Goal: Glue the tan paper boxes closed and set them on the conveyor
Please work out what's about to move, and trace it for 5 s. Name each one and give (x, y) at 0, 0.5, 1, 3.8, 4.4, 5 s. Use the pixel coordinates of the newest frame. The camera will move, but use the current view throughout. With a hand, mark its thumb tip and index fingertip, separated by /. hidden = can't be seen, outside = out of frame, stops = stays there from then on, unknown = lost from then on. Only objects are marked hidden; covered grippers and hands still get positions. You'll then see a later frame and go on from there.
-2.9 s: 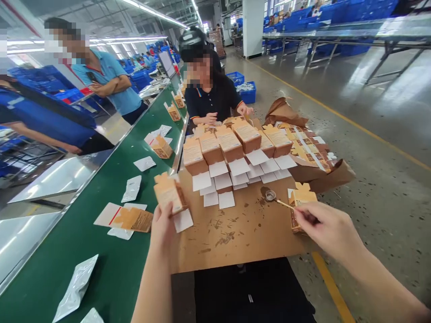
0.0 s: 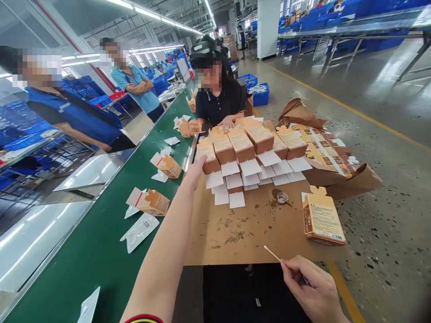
cotton swab glue stick: (273, 254) (289, 200) (288, 200) hidden (290, 200) (288, 199)
tan paper box: (207, 154) (216, 201) (212, 221) (171, 158) stops
tan paper box: hidden (196, 178) (196, 178) (188, 172) (208, 245) (207, 223)
left hand: (206, 153)/(202, 156) (200, 193)/(197, 187) (214, 226)/(211, 218) (189, 172)/(181, 176) (180, 263)/(207, 240) (220, 230)/(213, 221)
right hand: (283, 266)/(287, 279) (294, 200)/(301, 208) (296, 202)/(300, 212) unknown

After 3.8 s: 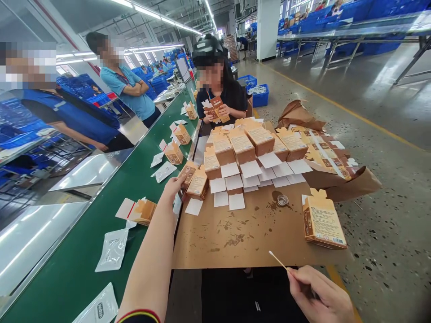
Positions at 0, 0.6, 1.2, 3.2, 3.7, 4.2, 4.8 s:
cotton swab glue stick: hidden (290, 202) (288, 201) (241, 254) (267, 252) (273, 253) (241, 243)
tan paper box: (188, 173) (208, 248) (207, 225) (137, 237) (140, 215) stops
tan paper box: hidden hidden hidden (188, 170) (188, 170) (162, 174) (211, 219)
left hand: (188, 173)/(180, 176) (179, 266)/(206, 242) (219, 232)/(213, 222) (160, 231)/(134, 238) (160, 198)/(154, 197) (170, 180)/(163, 181) (222, 227)/(205, 219)

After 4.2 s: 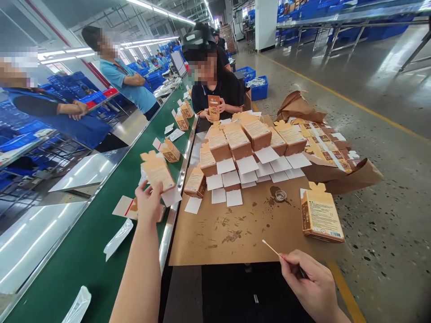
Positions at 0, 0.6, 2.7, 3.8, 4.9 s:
cotton swab glue stick: (271, 249) (239, 239) (273, 239) (267, 247) (275, 239)
tan paper box: (158, 172) (209, 216) (165, 147) stops
tan paper box: hidden (185, 168) (151, 188) (229, 226) (149, 197)
left hand: (166, 179)/(159, 180) (220, 224)/(203, 216) (157, 201)/(141, 199) (236, 236)/(217, 230) (155, 236)/(125, 241)
right hand: (280, 260)/(282, 270) (246, 242)/(247, 255) (283, 247)/(285, 263) (276, 255)/(278, 272) (284, 249)/(285, 258)

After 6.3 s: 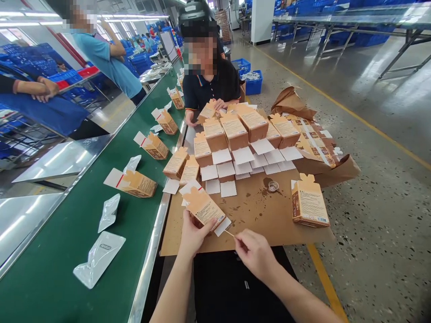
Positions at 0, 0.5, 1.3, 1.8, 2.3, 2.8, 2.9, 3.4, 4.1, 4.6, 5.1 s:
cotton swab glue stick: (230, 234) (248, 230) (242, 236) (278, 202) (276, 185) (250, 216) (233, 233) (249, 227) (253, 234) (261, 226) (278, 215)
tan paper box: (203, 207) (212, 217) (116, 235) (141, 189) stops
tan paper box: (176, 162) (176, 162) (176, 162) (176, 162) (156, 166) (201, 208) (201, 207) (210, 219) (115, 240) (144, 164) (144, 164)
tan paper box: hidden hidden hidden hidden hidden (178, 161) (178, 161) (178, 161) (178, 161) (178, 161) (171, 177)
left hand: (214, 217)/(197, 208) (221, 226)/(203, 218) (144, 233)/(113, 242) (162, 175)/(156, 174) (162, 177)/(152, 173) (213, 218)/(205, 213) (214, 217)/(204, 212) (222, 231)/(207, 218) (140, 234)/(113, 244) (148, 195)/(144, 190) (167, 173)/(165, 175)
right hand: (242, 236)/(236, 248) (258, 236)/(255, 251) (252, 245)/(250, 254) (289, 208)/(285, 215) (279, 188)/(281, 196) (263, 220)/(257, 228) (243, 235)/(240, 247) (258, 233)/(257, 245) (261, 243)/(260, 253) (269, 237)/(273, 245) (287, 227)/(287, 235)

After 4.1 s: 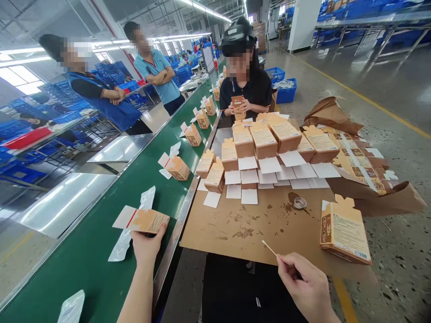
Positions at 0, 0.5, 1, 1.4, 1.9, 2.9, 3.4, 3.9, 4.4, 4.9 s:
cotton swab glue stick: (270, 249) (281, 243) (303, 236) (309, 205) (305, 204) (268, 248) (262, 248) (278, 242) (284, 244) (294, 238)
tan paper box: (150, 222) (182, 161) stops
tan paper box: (205, 163) (205, 163) (197, 176) (174, 218) (218, 211) (229, 230) (147, 221) (158, 199) stops
tan paper box: hidden hidden (212, 157) (212, 157) (212, 157) (212, 157) (212, 157) (212, 157) (201, 188) (190, 218)
left hand: (165, 222)/(144, 225) (177, 188)/(174, 184) (194, 171)/(192, 173) (174, 224)/(174, 212) (220, 219)/(215, 213) (236, 243)/(224, 227) (162, 222)/(139, 223) (164, 204)/(145, 200) unknown
right hand: (278, 261)/(276, 272) (289, 258)/(293, 267) (313, 252)/(311, 260) (323, 215)/(322, 228) (310, 209)/(311, 221) (278, 257)/(277, 273) (271, 255)/(272, 269) (284, 255)/(286, 263) (292, 256)/(294, 268) (304, 250)/(303, 262)

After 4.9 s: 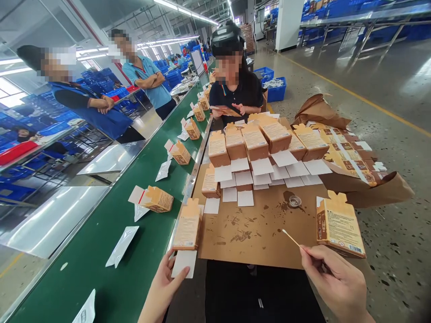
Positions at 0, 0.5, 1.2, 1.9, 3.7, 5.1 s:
cotton swab glue stick: (292, 239) (308, 210) (306, 207) (266, 242) (277, 244) (269, 253)
tan paper box: (188, 226) (192, 228) (215, 223) (228, 230) (153, 213) (153, 213)
tan paper box: (211, 182) (211, 182) (211, 182) (211, 182) (196, 194) (164, 233)
left hand: (187, 261)/(181, 247) (185, 231)/(182, 231) (224, 229)/(212, 215) (240, 237)/(220, 225) (202, 202)/(198, 198) (187, 233)/(161, 233)
right hand: (303, 250)/(302, 263) (317, 218)/(320, 229) (309, 214)/(309, 224) (277, 249)/(273, 262) (288, 252)/(287, 265) (278, 258)/(279, 275)

